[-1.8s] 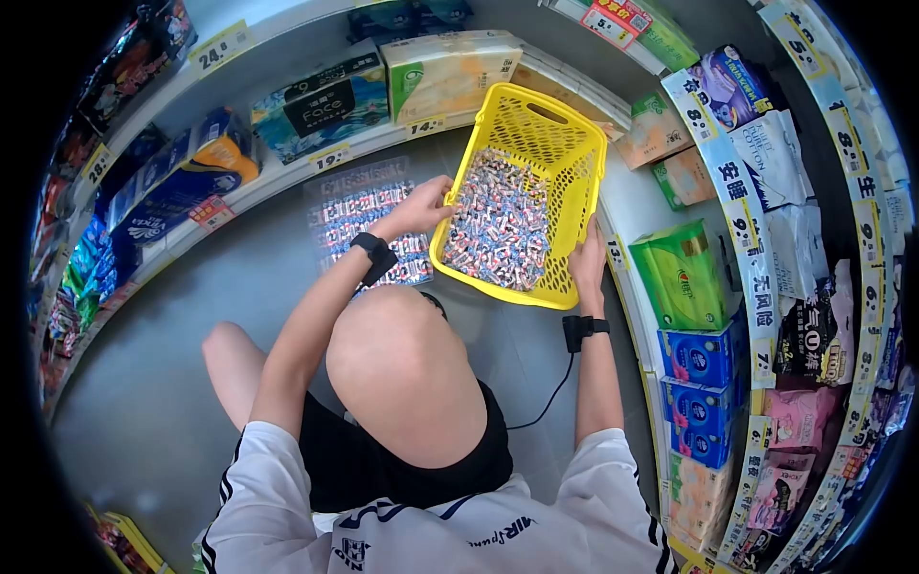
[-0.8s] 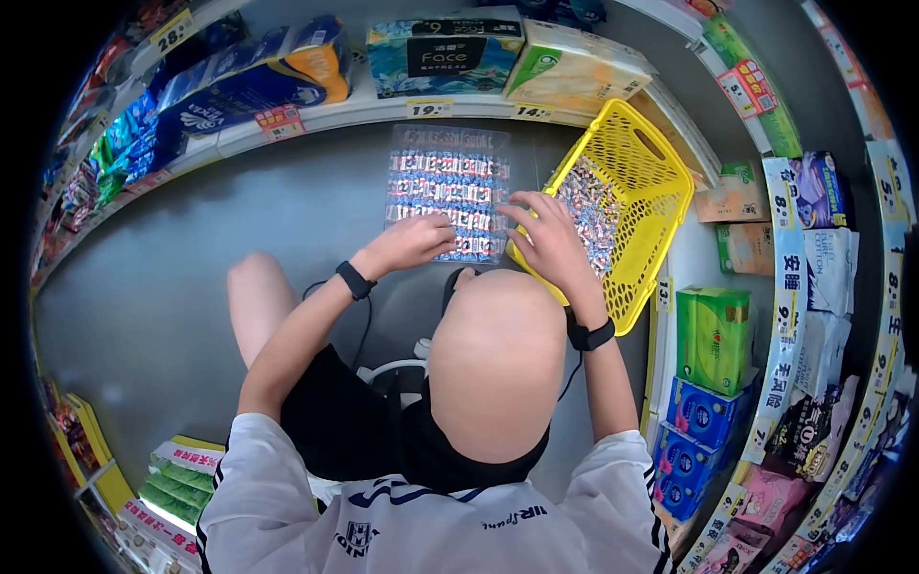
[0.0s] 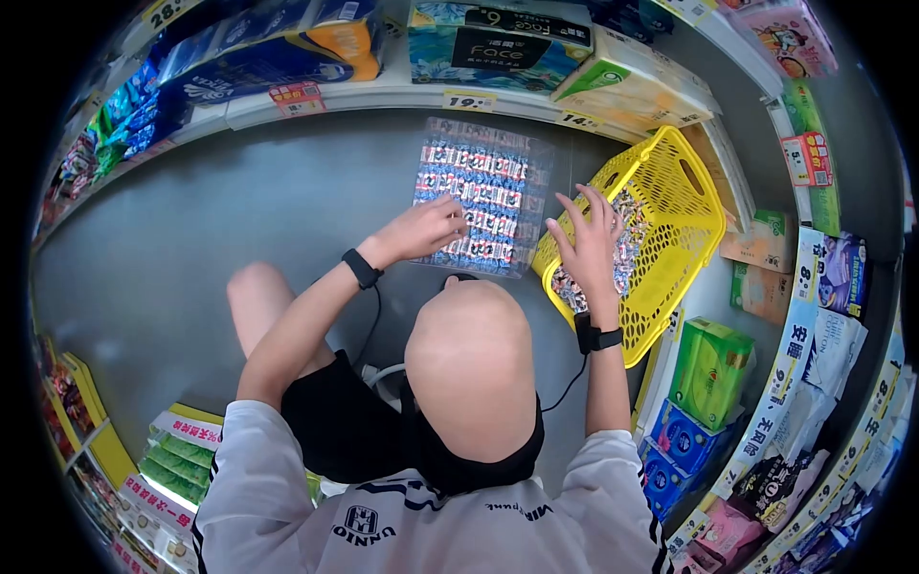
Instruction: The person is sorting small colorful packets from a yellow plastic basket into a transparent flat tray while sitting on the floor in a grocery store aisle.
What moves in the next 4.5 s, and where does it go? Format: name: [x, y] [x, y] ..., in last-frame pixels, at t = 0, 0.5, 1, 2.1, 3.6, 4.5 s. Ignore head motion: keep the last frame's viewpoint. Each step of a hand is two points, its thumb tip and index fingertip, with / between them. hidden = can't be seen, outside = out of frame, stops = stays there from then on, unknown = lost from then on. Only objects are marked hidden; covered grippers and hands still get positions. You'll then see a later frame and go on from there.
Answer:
left hand: [459, 234]/[459, 229] [443, 224]/[448, 216] [449, 212]/[452, 206] [442, 215]/[450, 206] [438, 207]/[448, 202] [466, 210]/[474, 207]
right hand: [553, 220]/[564, 195] [555, 224]/[565, 201] [555, 223]/[561, 201] [546, 230]/[558, 198] [536, 234]/[542, 202] [522, 218]/[514, 195]

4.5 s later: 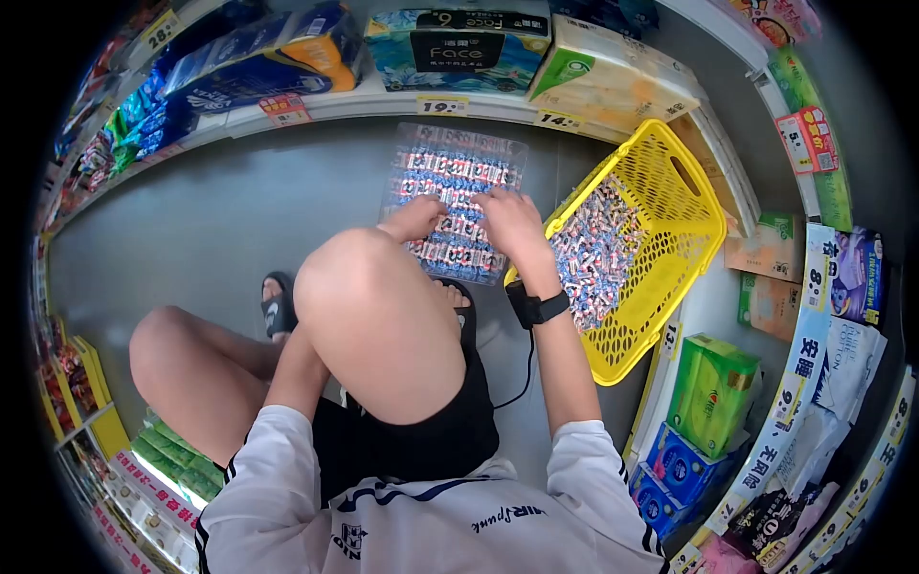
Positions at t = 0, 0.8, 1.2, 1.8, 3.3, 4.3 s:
small blue and white candy packets: hidden hidden hidden hidden [571, 270] [475, 207]
left hand: [438, 214]/[447, 211] [458, 181]/[461, 174] [471, 213]/[474, 208] [520, 197]/[525, 194] [543, 293]/[547, 290] [484, 177]/[484, 189]
right hand: [485, 218]/[476, 194] [490, 225]/[483, 206] [476, 242]/[479, 230] [557, 245]/[554, 237] [569, 269]/[567, 264] [474, 216]/[472, 212]

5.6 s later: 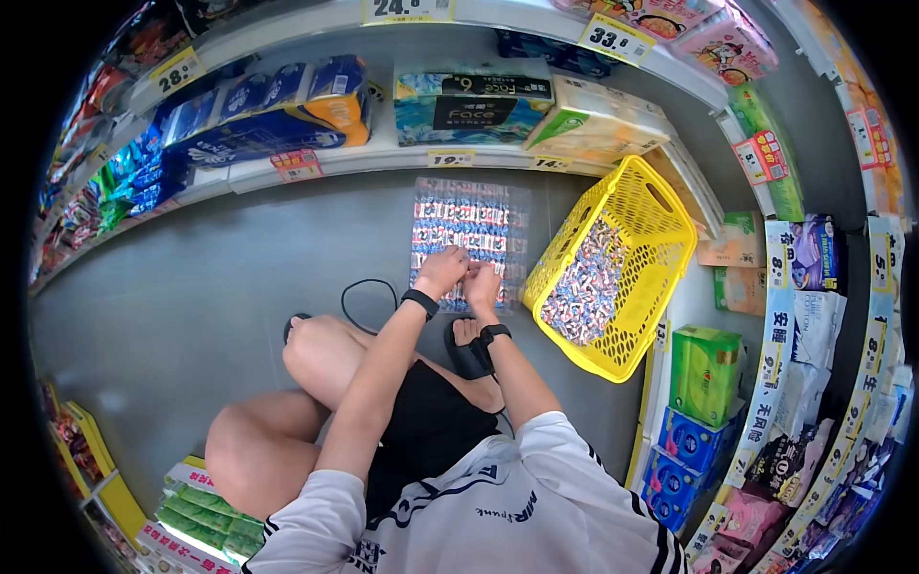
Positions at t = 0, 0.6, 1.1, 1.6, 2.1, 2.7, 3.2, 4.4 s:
small blue and white candy packets: hidden hidden hidden hidden hidden [559, 283] [560, 290] [603, 295]
left hand: [457, 271]/[463, 259] [452, 272]/[459, 257] [467, 265]/[471, 257] [531, 268]/[539, 260] [570, 295]/[574, 292] [555, 310]/[553, 300] [549, 319]/[551, 304] [587, 293]/[609, 287]
right hand: [465, 268]/[471, 266] [468, 268]/[466, 262] [478, 276]/[479, 268] [506, 302]/[507, 297] [593, 295]/[596, 288] [559, 300]/[557, 266] [557, 302]/[552, 286] [593, 296]/[601, 284]

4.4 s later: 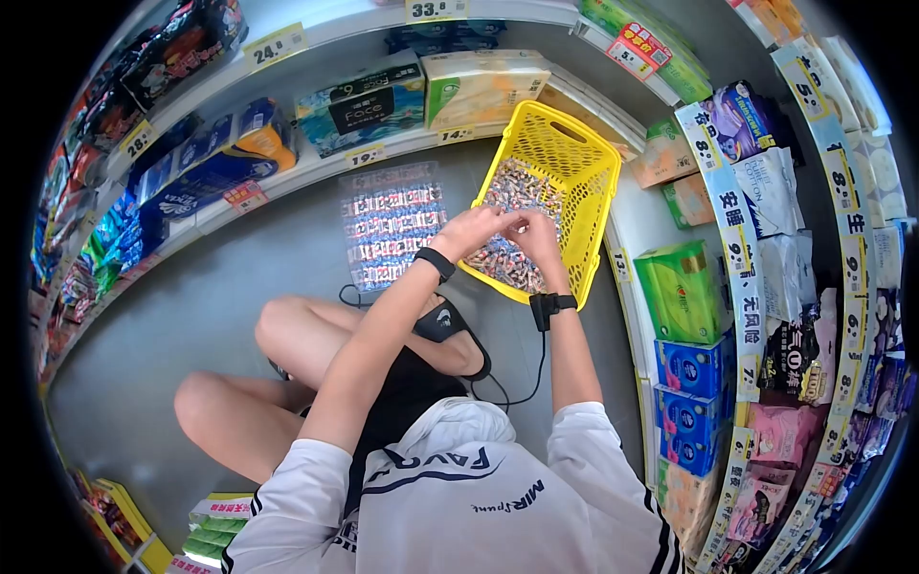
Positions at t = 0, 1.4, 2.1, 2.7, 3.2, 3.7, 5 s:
small blue and white candy packets: [513, 222] [402, 250] [401, 251] [397, 253] [398, 247] hidden hidden
left hand: [495, 224]/[514, 212] [382, 263]/[390, 252] [390, 262]/[396, 248] [394, 268]/[395, 247] [389, 269]/[395, 247] [392, 247]/[398, 239] [495, 246]/[491, 245]
right hand: [506, 228]/[511, 214] [409, 248]/[416, 249] [407, 250]/[405, 240] [401, 251]/[400, 236] [405, 252]/[401, 234] [412, 251]/[408, 232] [513, 255]/[503, 243]

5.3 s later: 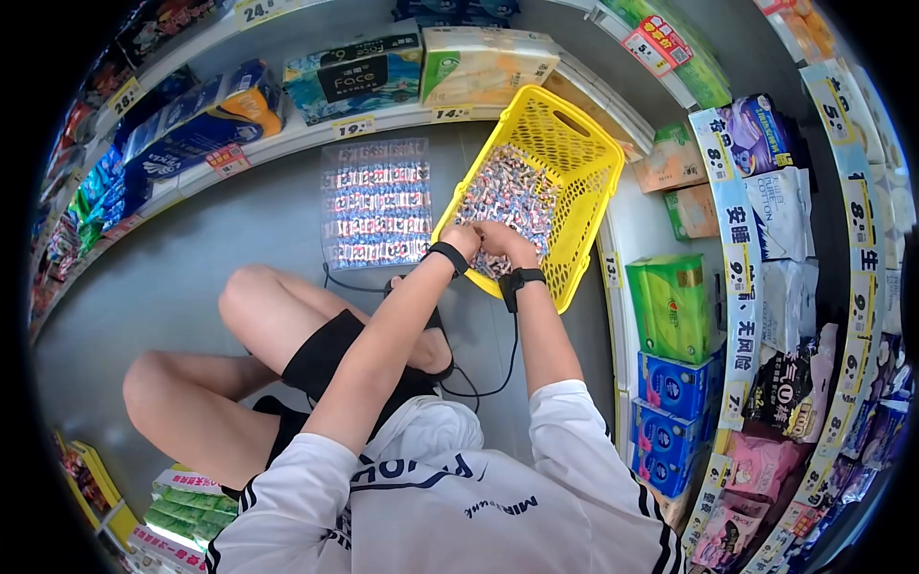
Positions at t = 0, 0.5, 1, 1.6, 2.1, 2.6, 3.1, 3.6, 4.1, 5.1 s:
small blue and white candy packets: [478, 231] [477, 234] [490, 234] [495, 232] [500, 236] [470, 210] [390, 196] [382, 222] stops
left hand: [468, 239]/[468, 235] [468, 246]/[463, 245] [469, 249]/[471, 245] [473, 248]/[480, 247] [476, 246]/[486, 238] [448, 212]/[464, 205] [372, 200]/[385, 190] [363, 234]/[368, 220] [370, 243]/[376, 224] [372, 241]/[375, 223]
right hand: [484, 239]/[467, 230] [482, 245]/[472, 238] [489, 242]/[490, 235] [494, 240]/[491, 229] [499, 246]/[499, 240] [471, 217]/[471, 210] [392, 205]/[395, 197] [386, 220]/[394, 224] [385, 223]/[394, 217] [380, 226]/[385, 214]

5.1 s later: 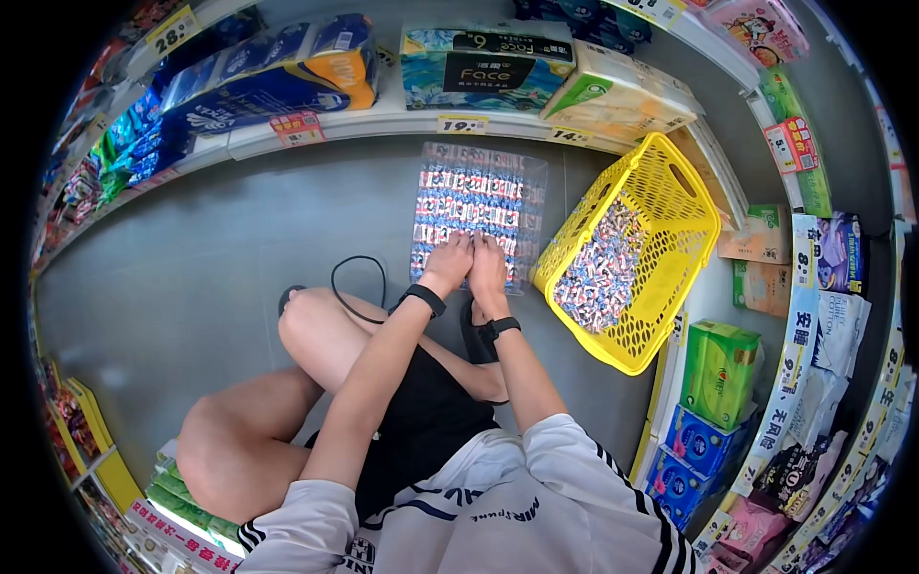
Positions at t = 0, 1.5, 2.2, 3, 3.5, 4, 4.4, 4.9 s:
left hand: [461, 259]/[467, 239] [461, 262]/[470, 236] [530, 259]/[545, 246] [573, 297]/[575, 285] [573, 286]/[570, 279] [582, 289]/[570, 282] [585, 292]/[579, 281] [587, 296]/[592, 292]
right hand: [475, 245]/[480, 231] [474, 260]/[478, 237] [520, 279]/[519, 281] [604, 300]/[596, 287] [580, 296]/[577, 291] [585, 300]/[582, 292] [583, 300]/[584, 293] [588, 297]/[592, 282]

